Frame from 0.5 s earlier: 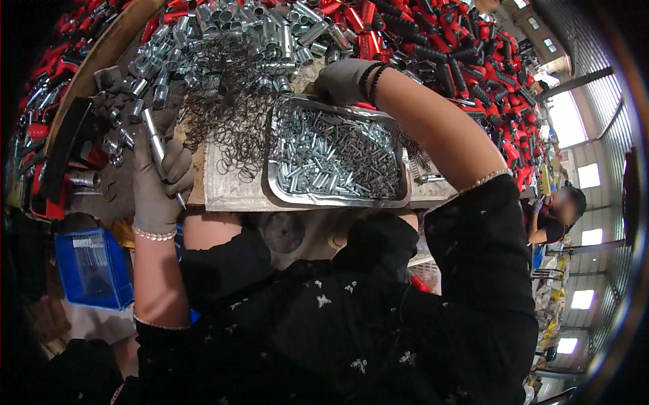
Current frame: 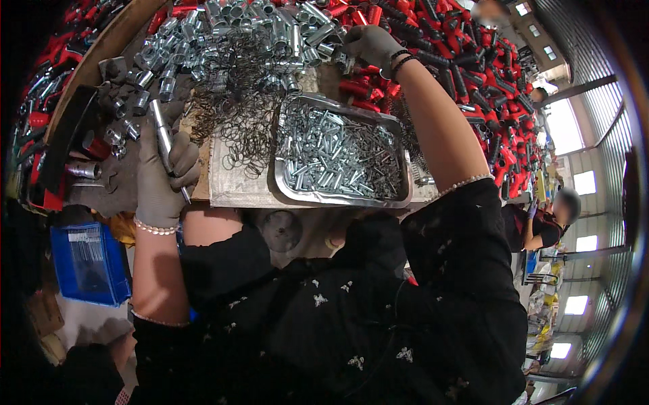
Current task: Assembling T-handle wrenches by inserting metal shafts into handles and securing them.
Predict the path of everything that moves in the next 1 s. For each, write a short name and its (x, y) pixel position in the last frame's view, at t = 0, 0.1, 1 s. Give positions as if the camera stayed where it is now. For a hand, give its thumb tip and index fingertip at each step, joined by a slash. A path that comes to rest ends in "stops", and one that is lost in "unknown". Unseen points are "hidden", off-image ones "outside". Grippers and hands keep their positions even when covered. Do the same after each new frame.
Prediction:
right hand: (341, 53)/(340, 49) (335, 62)/(333, 55) (329, 67)/(329, 63)

